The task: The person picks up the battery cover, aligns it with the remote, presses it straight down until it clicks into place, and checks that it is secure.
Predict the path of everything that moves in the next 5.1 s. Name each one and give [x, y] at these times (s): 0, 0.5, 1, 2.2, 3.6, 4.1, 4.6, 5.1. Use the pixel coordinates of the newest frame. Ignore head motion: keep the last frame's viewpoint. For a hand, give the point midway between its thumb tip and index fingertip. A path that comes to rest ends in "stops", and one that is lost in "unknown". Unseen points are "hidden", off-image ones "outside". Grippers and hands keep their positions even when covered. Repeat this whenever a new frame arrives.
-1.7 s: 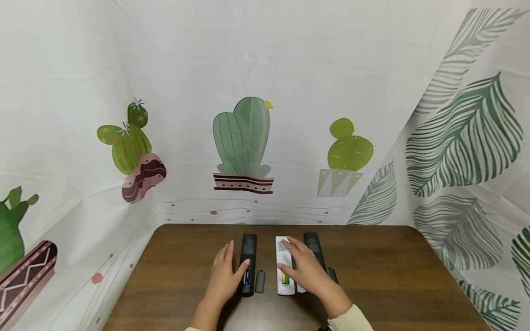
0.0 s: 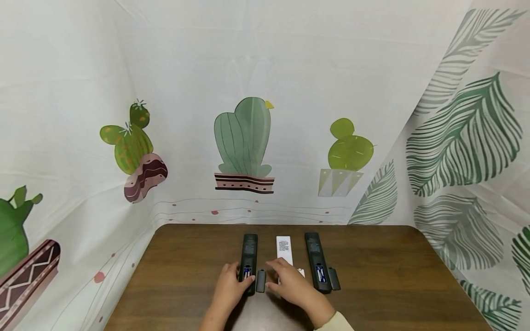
black remote control: [249, 263] [249, 263] [249, 263] [250, 263] [252, 260] [250, 260] [251, 256] [256, 254]
black battery cover: [261, 280] [260, 281] [261, 279] [261, 278] [259, 277] [260, 275] [263, 271] [267, 266]
right hand: [267, 275] [264, 278] [262, 279] [263, 278] [260, 278] [260, 277] [264, 270] [269, 263]

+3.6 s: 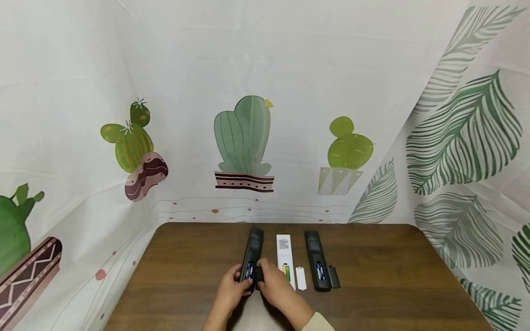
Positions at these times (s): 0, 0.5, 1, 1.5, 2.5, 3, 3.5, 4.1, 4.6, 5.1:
black remote control: [252, 258] [250, 258] [251, 254] [256, 252] [264, 252] stops
black battery cover: [259, 275] [260, 273] [263, 269] [267, 264] [269, 260] [266, 264] stops
left hand: [249, 274] [249, 274] [252, 271] [256, 269] [264, 270] stops
right hand: [260, 276] [260, 275] [264, 268] [269, 262] [272, 258] [269, 260] stops

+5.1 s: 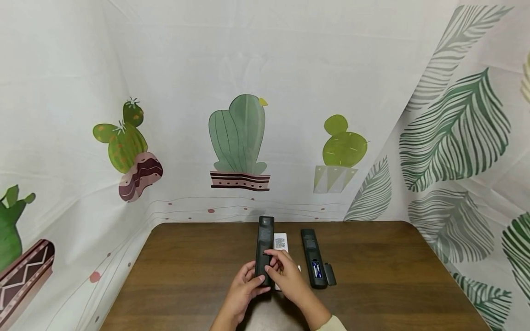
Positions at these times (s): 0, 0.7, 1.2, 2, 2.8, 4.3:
right hand: [267, 261] [270, 256] [272, 250] [270, 251] [273, 253] [269, 254]

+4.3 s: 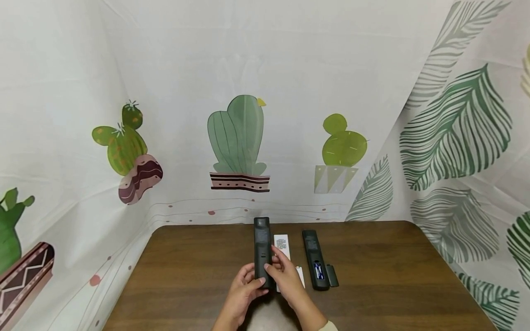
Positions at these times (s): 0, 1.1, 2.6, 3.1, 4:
black remote control: [263, 253] [256, 255] [249, 259] stops
black battery cover: [263, 267] [256, 266] [249, 270] stops
left hand: [264, 272] [256, 269] [247, 271] stops
right hand: [269, 255] [264, 264] [256, 273] [256, 274] [253, 280]

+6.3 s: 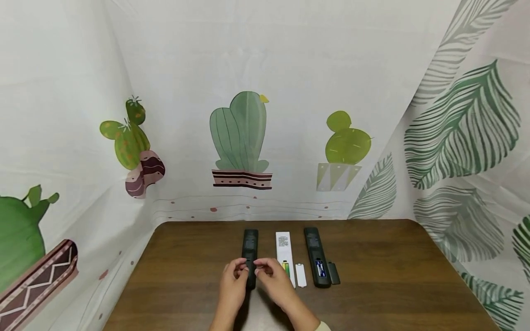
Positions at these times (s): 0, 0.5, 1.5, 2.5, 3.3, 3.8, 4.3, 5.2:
left hand: [248, 267] [254, 264] [266, 266] [273, 272] [277, 274] [280, 275] stops
right hand: [256, 267] [265, 260] [283, 255] [290, 266] [291, 273] [294, 269] stops

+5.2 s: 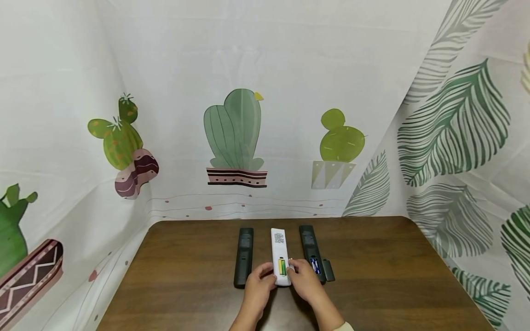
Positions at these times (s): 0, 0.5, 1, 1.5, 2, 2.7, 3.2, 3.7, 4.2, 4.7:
white battery cover: [291, 267] [292, 267] [291, 267] [290, 267] [290, 264] [291, 257] [289, 254] [286, 256] [281, 259] [280, 262]
right hand: [289, 266] [290, 267] [288, 268] [288, 268] [289, 263] [293, 255] [293, 250] [289, 251] [284, 254] [282, 255]

